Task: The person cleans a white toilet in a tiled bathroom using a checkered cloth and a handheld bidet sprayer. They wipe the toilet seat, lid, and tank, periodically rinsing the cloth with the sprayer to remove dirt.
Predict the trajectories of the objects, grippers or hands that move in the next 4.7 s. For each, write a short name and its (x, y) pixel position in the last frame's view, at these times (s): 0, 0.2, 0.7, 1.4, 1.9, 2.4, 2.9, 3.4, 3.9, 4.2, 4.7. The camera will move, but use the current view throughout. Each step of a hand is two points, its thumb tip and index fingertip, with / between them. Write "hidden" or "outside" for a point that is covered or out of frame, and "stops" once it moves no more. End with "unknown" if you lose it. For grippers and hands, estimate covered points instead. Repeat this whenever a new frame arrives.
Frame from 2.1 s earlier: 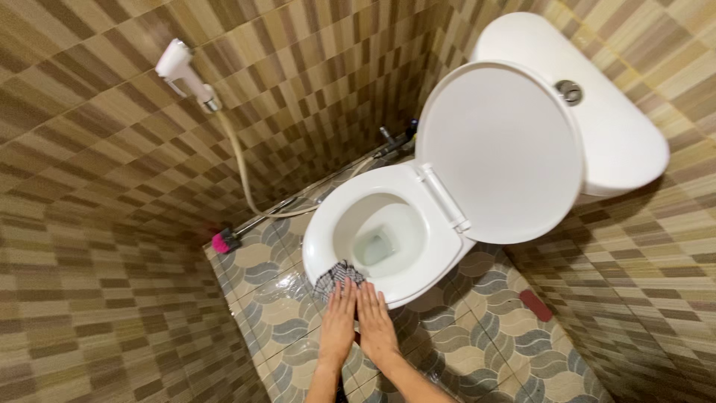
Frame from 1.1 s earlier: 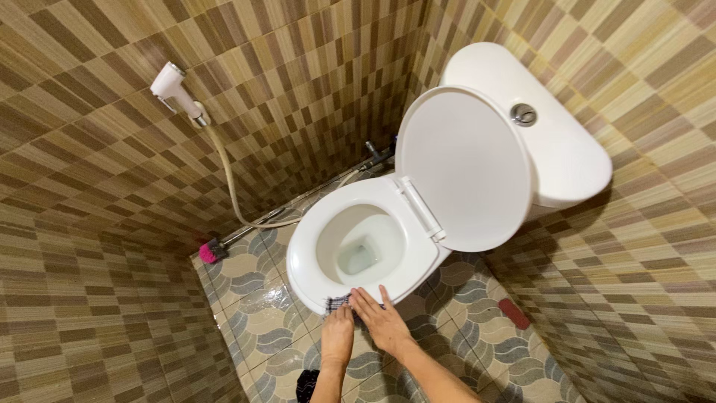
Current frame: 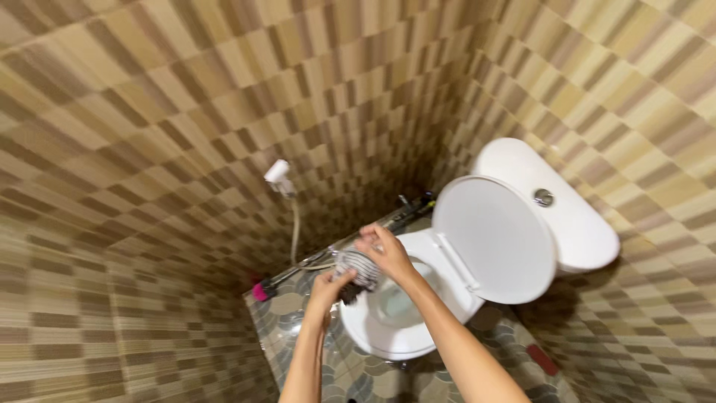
checkered cloth: (358, 271) (291, 264) (254, 230) (337, 208) (336, 206) (326, 199) (325, 205) (323, 210) (324, 212) (320, 222) (279, 237)
white handheld bidet sprayer: (280, 177) (280, 177) (297, 174) (344, 236) (341, 225) (342, 205) (333, 203) (331, 208) (326, 210) (330, 199) (279, 156)
left hand: (353, 273)/(354, 277) (285, 253)/(292, 256) (255, 232)/(259, 228) (338, 207)/(338, 208) (331, 197)/(332, 200) (322, 203)/(324, 196) (321, 203)/(324, 197) (319, 208)/(317, 198) (319, 216)/(329, 204) (313, 222)/(322, 213) (271, 237)/(278, 225)
right hand: (358, 246)/(363, 235) (306, 210)/(320, 197) (296, 183)/(311, 182) (353, 250)/(344, 257) (346, 240)/(339, 253) (349, 218)/(344, 235) (342, 216)/(338, 234) (340, 221)/(336, 239) (338, 224)/(335, 242) (333, 231)/(331, 224) (304, 182)/(303, 173)

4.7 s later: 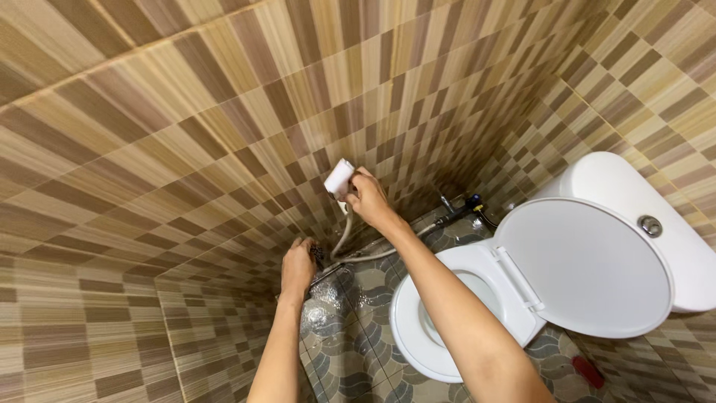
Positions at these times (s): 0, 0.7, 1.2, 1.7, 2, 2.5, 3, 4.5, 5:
checkered cloth: (315, 254) (317, 291) (411, 364) (558, 373) (677, 400) outside outside outside (661, 374)
white handheld bidet sprayer: (341, 181) (345, 223) stops
left hand: (307, 254)/(315, 241) (316, 289)/(313, 279) (398, 339)/(397, 334) outside outside (715, 361)/(691, 351) outside outside/(689, 338) (620, 366)/(607, 368)
right hand: (348, 196)/(346, 186) (362, 214)/(357, 210) (422, 333)/(394, 355) (553, 386)/(537, 371) (637, 391)/(620, 374) outside outside outside (715, 390)/outside

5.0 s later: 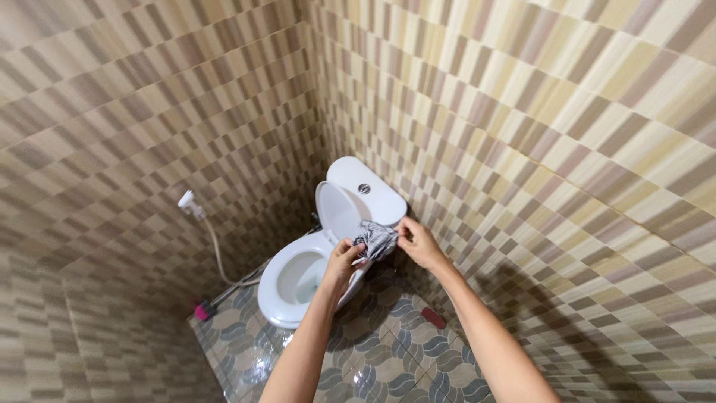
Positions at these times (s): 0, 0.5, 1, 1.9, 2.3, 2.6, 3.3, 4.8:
checkered cloth: (375, 241) (329, 280) (306, 310) (297, 285) (309, 253) (329, 240) (330, 238) (347, 301)
left hand: (360, 246)/(353, 249) (308, 276)/(312, 277) (285, 317)/(288, 306) (298, 306)/(292, 291) (313, 266)/(304, 252) (333, 250)/(325, 233) (331, 248)/(331, 234) (359, 315)/(344, 296)
right hand: (399, 239)/(404, 236) (345, 285)/(342, 268) (319, 307)/(321, 297) (297, 303)/(288, 286) (316, 268)/(307, 248) (332, 252)/(328, 231) (335, 250)/(332, 232) (357, 315)/(346, 292)

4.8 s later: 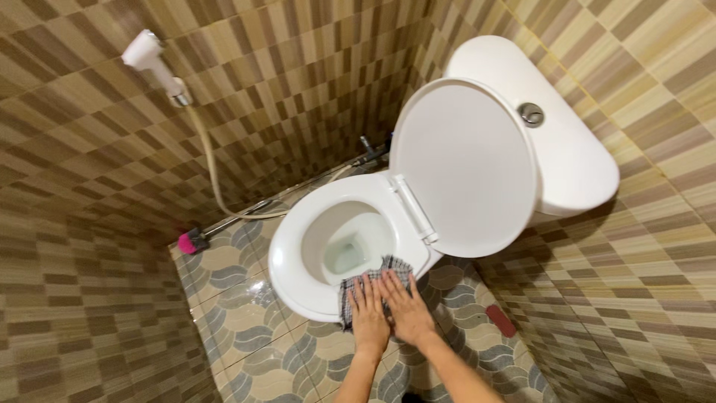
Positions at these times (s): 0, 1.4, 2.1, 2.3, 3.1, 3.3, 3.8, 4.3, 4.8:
checkered cloth: (376, 289) (495, 173) (420, 127) (409, 164) (445, 141) (437, 187) (457, 169) (436, 207) (414, 125)
white toilet lid: (464, 168) (464, 160) (482, 143) (481, 141) (472, 147) (473, 143) (471, 148) (470, 149) (477, 146)
left hand: (389, 313)/(373, 279) (490, 179)/(481, 156) (425, 122)/(406, 115) (414, 158)/(398, 155) (459, 144)/(433, 135) (452, 187)/(424, 181) (477, 186)/(452, 170) (442, 202)/(425, 196) (417, 119)/(403, 111)
right hand: (388, 314)/(379, 278) (498, 108)/(499, 95) (498, 119)/(495, 83) (498, 117)/(494, 84) (497, 107)/(488, 79) (496, 109)/(504, 65) (497, 111)/(508, 69) (499, 109)/(510, 68) (505, 110)/(523, 70)

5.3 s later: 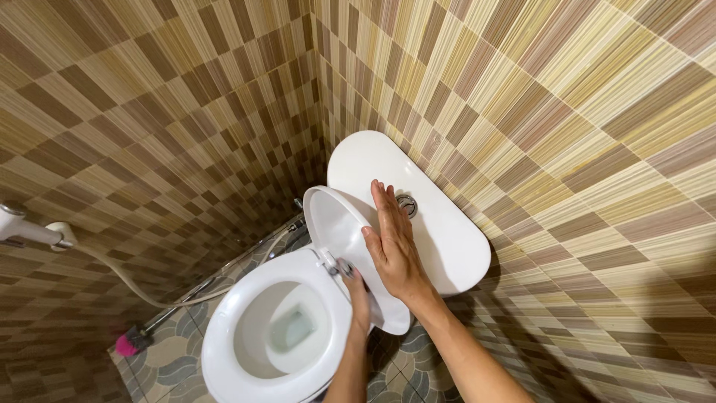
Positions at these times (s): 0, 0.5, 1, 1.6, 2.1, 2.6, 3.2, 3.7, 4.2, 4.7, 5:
checkered cloth: (345, 269) (349, 222) (336, 233) (361, 246) (310, 311) (200, 337) (310, 334) (290, 352) (278, 393) (298, 332) (301, 323)
white toilet lid: (356, 256) (355, 260) (356, 258) (350, 252) (348, 264) (287, 328) stops
left hand: (356, 269)/(340, 259) (329, 229)/(336, 200) (333, 229)/(332, 219) (372, 263)/(359, 244) (292, 307)/(306, 305) (174, 352)/(195, 335) (268, 363)/(265, 341) (268, 369)/(255, 369) outside/(243, 390) (294, 353)/(291, 328) (301, 352)/(294, 325)
right hand: (367, 229)/(378, 186) (375, 223)/(381, 185) (375, 223)/(380, 185) (373, 219)/(382, 183) (361, 232)/(352, 215) (245, 335)/(231, 342) (311, 325)/(309, 318) (313, 336)/(316, 330) (298, 372)/(297, 331) (303, 339)/(303, 311) (306, 336)/(305, 305)

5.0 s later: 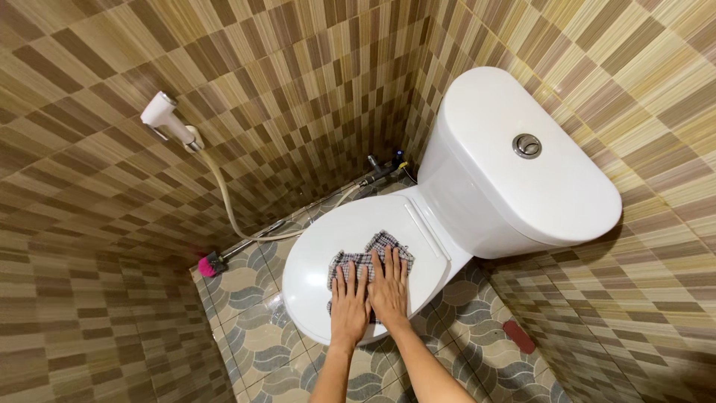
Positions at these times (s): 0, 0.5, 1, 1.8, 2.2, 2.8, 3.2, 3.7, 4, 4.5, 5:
checkered cloth: (370, 266) (387, 230) (380, 215) (408, 249) (381, 218) (352, 279) (335, 278) (342, 228) (332, 234) (326, 286) (348, 216)
left hand: (368, 294)/(364, 266) (385, 260)/(381, 232) (384, 228)/(380, 201) (410, 279)/(412, 246) (381, 238)/(383, 209) (351, 314)/(345, 281) (347, 307)/(332, 278) (337, 241)/(329, 217) (328, 256)/(317, 236) (341, 305)/(320, 296) (357, 228)/(336, 208)
right hand: (373, 280)/(376, 250) (387, 236)/(393, 213) (386, 206)/(390, 187) (415, 255)/(427, 231) (387, 215)/(392, 193) (350, 291)/(346, 263) (338, 289)/(325, 263) (334, 222)/(336, 207) (319, 238)/(322, 223) (317, 299)/(310, 288) (344, 212)/(347, 200)

